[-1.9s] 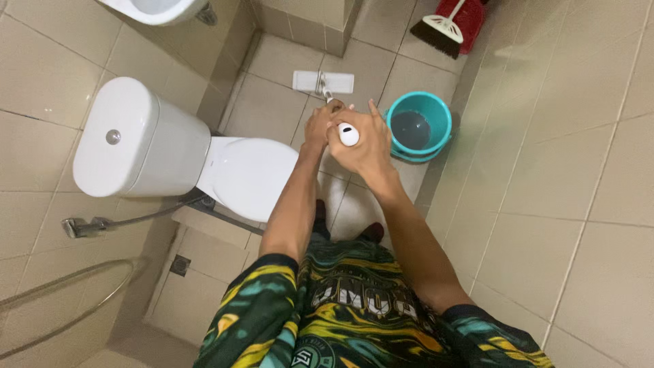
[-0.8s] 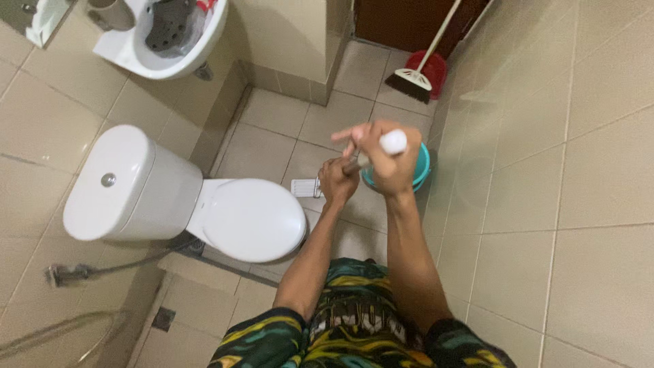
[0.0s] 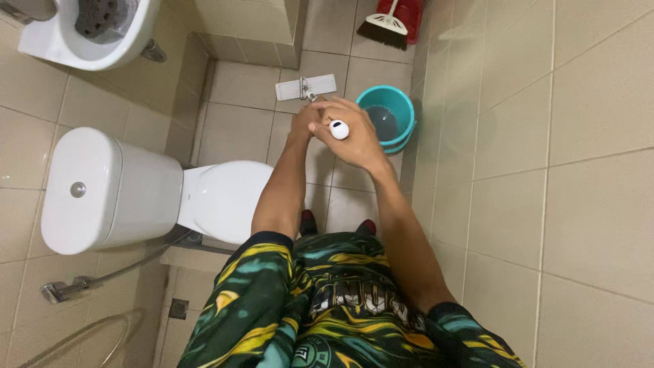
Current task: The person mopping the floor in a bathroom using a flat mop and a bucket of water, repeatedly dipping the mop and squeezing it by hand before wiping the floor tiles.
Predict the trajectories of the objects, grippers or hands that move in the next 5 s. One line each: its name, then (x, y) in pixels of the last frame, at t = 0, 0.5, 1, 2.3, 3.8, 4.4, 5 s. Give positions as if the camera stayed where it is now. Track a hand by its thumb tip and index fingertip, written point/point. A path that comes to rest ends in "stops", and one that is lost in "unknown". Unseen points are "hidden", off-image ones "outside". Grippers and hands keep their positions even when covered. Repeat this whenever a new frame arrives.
white flat mop with metal pole: (313, 100) (310, 102) (343, 107) (232, 137) (379, 163) (336, 115) (341, 109)
left hand: (335, 115)/(329, 106) (329, 103)/(327, 101) (354, 115)/(347, 119) (259, 155)/(249, 144) (370, 163)/(369, 155) (348, 119)/(340, 116) (352, 118)/(348, 123)
right hand: (311, 126)/(328, 131) (303, 64)/(321, 73) (347, 23)/(361, 30) (266, 156)/(267, 164) (456, 149)/(443, 173) (361, 77)/(360, 104) unknown

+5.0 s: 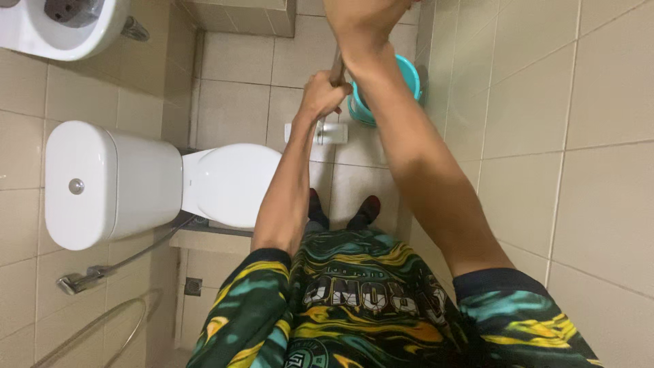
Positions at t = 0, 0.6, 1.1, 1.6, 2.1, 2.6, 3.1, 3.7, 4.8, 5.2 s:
white flat mop with metal pole: (336, 78) (375, 116) (374, 113) (354, 106) (361, 107) (377, 125) (307, 111) (370, 104) (447, 136) (433, 137)
left hand: (349, 87)/(346, 92) (374, 121)/(372, 119) (370, 109)/(369, 108) (357, 102)/(356, 102) (373, 111)/(364, 117) (377, 127)/(370, 126) (318, 108)/(312, 104) (373, 112)/(365, 111) (428, 151)/(431, 141) (423, 135)/(418, 132)

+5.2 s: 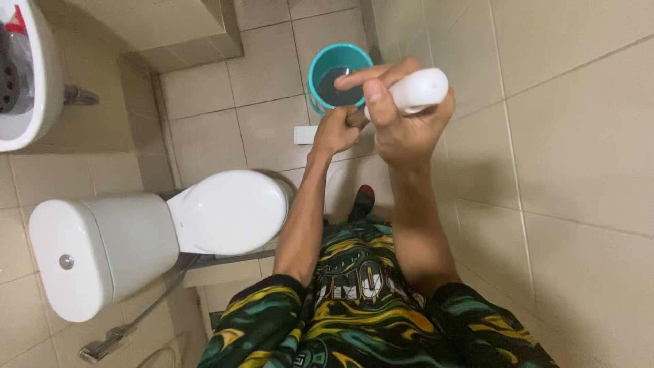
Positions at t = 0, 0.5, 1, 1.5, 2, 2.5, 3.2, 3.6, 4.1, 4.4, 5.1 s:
white flat mop with metal pole: (357, 119) (344, 100) (329, 79) (348, 100) (336, 134) (290, 139) (380, 268) (433, 337) (460, 363) (428, 307) (418, 308)
left hand: (363, 118)/(359, 117) (350, 105)/(348, 105) (341, 83)/(335, 79) (353, 110)/(347, 105) (333, 134)/(330, 130) (296, 138)/(296, 126) (370, 223)/(367, 213) (407, 277)/(404, 263) (421, 293)/(422, 280) (398, 241)/(401, 226) (400, 255)/(400, 239)
right hand: (372, 73)/(376, 86) (342, 43)/(347, 60) outside (347, 10)/(338, 22) (360, 120)/(367, 124) (299, 167)/(307, 171) outside outside outside outside outside

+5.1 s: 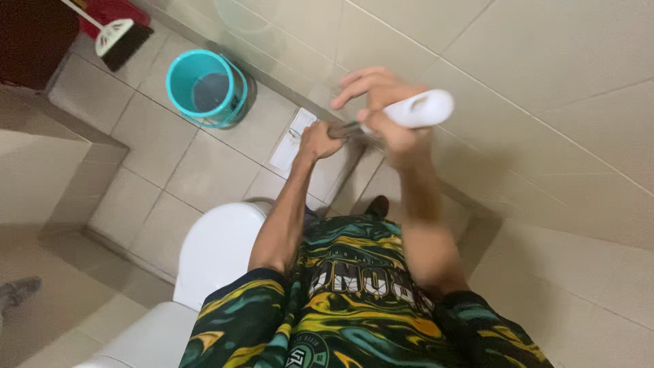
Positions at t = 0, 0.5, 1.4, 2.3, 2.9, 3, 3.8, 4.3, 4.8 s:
white flat mop with metal pole: (340, 131) (373, 151) (303, 120) (372, 161) (306, 144) (302, 143) (349, 163) (349, 166) (296, 142)
left hand: (346, 139)/(342, 131) (374, 157)/(370, 151) (300, 124)/(300, 118) (370, 163)/(363, 161) (301, 145)/(297, 137) (298, 144)/(295, 138) (349, 175)/(341, 169) (353, 178)/(345, 173) (295, 148)/(295, 143)
right hand: (366, 122)/(378, 132) (427, 133)/(437, 143) (323, 103)/(332, 125) (415, 139)/(428, 156) (333, 157)/(341, 168) (326, 159)/(334, 170) (371, 147)/(375, 157) (366, 141)/(375, 154) (312, 145)/(318, 157)

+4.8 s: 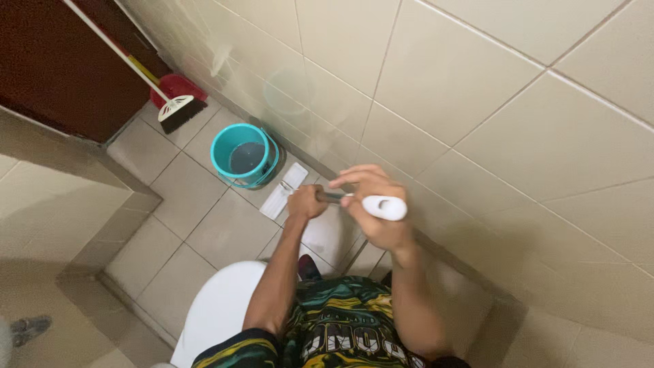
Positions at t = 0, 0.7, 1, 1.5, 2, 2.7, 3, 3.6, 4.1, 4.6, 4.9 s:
white flat mop with metal pole: (327, 196) (360, 222) (379, 234) (380, 231) (323, 190) (345, 201) (364, 213) (336, 214) (264, 216) (287, 211) (313, 211)
left hand: (324, 201)/(323, 197) (361, 230)/(358, 224) (381, 243)/(372, 236) (381, 239)/(371, 234) (324, 196)/(320, 189) (358, 208)/(350, 203) (377, 218)/(369, 211) (339, 219)/(338, 209) (270, 222)/(271, 215) (295, 213)/(293, 208) (322, 212)/(318, 210)
right hand: (347, 201)/(352, 212) (385, 223)/(392, 232) (408, 232)/(419, 237) (413, 228)/(426, 235) (332, 200)/(339, 208) (352, 198)/(364, 210) (375, 204)/(387, 213) (355, 213)/(364, 212) (264, 218)/(278, 224) (289, 212)/(303, 220) (317, 208)/(331, 218)

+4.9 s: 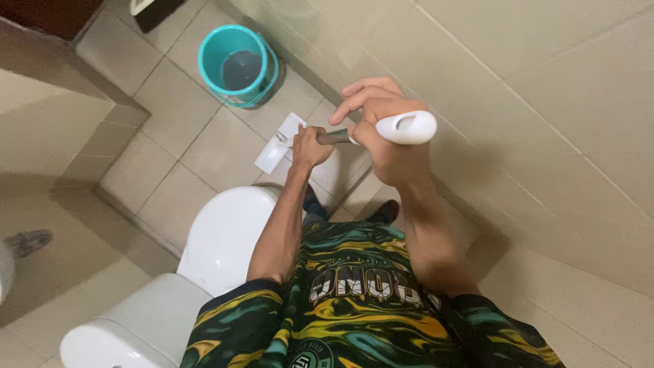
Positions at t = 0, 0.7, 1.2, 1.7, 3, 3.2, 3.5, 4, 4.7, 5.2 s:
white flat mop with metal pole: (329, 137) (385, 159) (339, 136) (316, 124) (330, 147) (312, 146) (322, 153) (305, 159) (333, 178) (362, 225)
left hand: (330, 141)/(326, 140) (382, 161)/(378, 158) (343, 138)/(335, 134) (322, 129)/(315, 119) (333, 147)/(329, 141) (321, 144)/(315, 138) (329, 159)/(322, 151) (331, 155)/(327, 152) (351, 158)/(340, 155) (374, 213)/(361, 200)
right hand: (354, 129)/(370, 142) (433, 152)/(456, 162) (373, 145)/(391, 158) (322, 137)/(340, 148) (356, 166)/(369, 176) (320, 162)/(335, 172) (324, 166)/(342, 175) (292, 148)/(310, 157) (332, 182)/(344, 186) (361, 277)/(367, 271)

